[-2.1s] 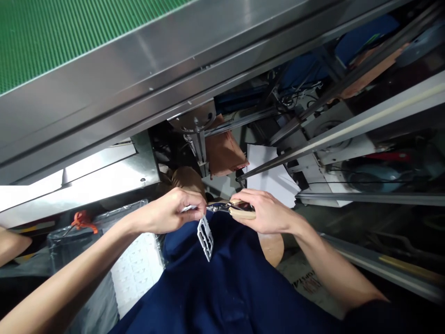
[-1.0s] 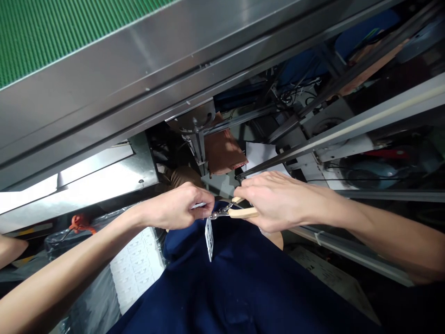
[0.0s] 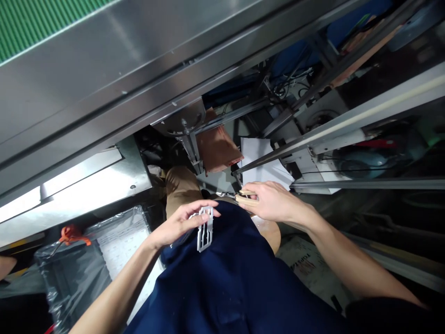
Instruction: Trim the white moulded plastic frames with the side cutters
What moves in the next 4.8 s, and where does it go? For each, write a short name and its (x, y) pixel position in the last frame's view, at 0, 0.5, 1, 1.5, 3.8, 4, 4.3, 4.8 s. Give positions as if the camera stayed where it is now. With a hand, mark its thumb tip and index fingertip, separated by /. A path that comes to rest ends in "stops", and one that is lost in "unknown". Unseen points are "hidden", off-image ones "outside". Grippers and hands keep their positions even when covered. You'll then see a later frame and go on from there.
side cutters with beige handles: (238, 197) (232, 204) (233, 204) (234, 191) hidden hidden hidden (312, 185)
bunch of white plastic frames: (204, 228) (200, 227) (200, 228) (197, 224) hidden hidden outside hidden
left hand: (209, 216)/(217, 206) (206, 211)/(217, 219) (206, 211)/(217, 220) (204, 204)/(212, 203) unknown
right hand: (243, 201)/(249, 201) (238, 209)/(239, 200) (244, 204)/(244, 202) (231, 199)/(239, 201) unknown

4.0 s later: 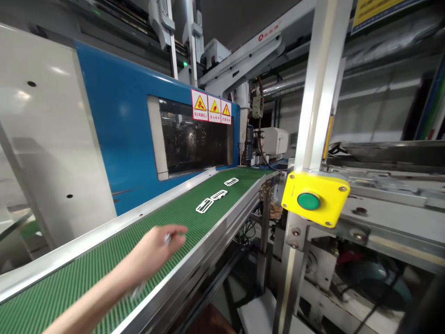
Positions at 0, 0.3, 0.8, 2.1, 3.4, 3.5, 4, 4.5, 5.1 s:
bunch of white plastic frames: (149, 269) (186, 220) (168, 274) hidden hidden hidden hidden hidden hidden
white plastic frame: (204, 205) (206, 204) (210, 252) hidden hidden hidden hidden hidden hidden
left hand: (184, 242)/(185, 234) (205, 203)/(199, 205) (208, 250)/(202, 245) unknown

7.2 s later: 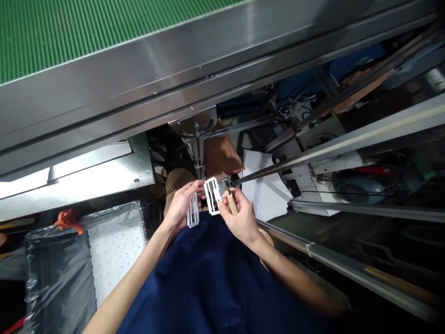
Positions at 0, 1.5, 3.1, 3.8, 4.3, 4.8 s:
side cutters with beige handles: (230, 198) (188, 191) (81, 158) (87, 157) stops
bunch of white plastic frames: (193, 211) (180, 215) outside outside stops
white plastic frame: (213, 196) (189, 194) hidden outside outside hidden
left hand: (200, 182)/(205, 181) (163, 190)/(173, 186) outside (112, 258)/(115, 257) (151, 233)/(154, 235) (149, 229)/(153, 230)
right hand: (221, 204)/(224, 199) (185, 198)/(185, 194) (81, 163)/(82, 149) (91, 164)/(91, 151) stops

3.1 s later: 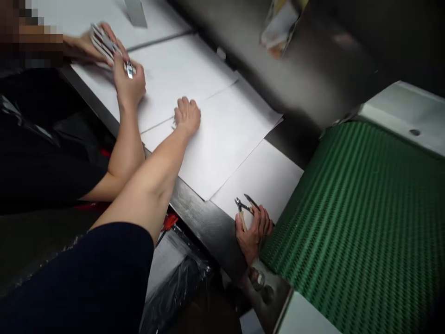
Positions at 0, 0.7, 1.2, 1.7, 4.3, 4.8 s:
left hand: (200, 111)/(196, 105) (141, 275)/(142, 276) (170, 262)/(169, 266) (174, 256)/(174, 259) unknown

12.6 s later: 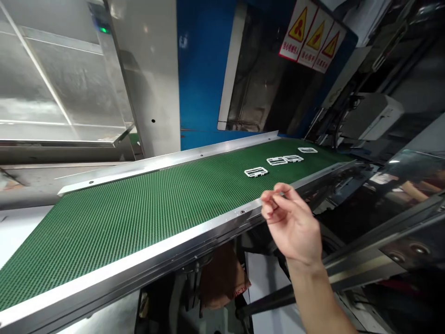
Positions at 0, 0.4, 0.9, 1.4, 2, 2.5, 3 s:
white plastic frame: (256, 172) (256, 172) (251, 173) (170, 327) outside hidden outside
right hand: (277, 200)/(279, 195) (277, 199)/(280, 195) (247, 172)/(257, 170) (214, 331)/(175, 265) outside outside outside

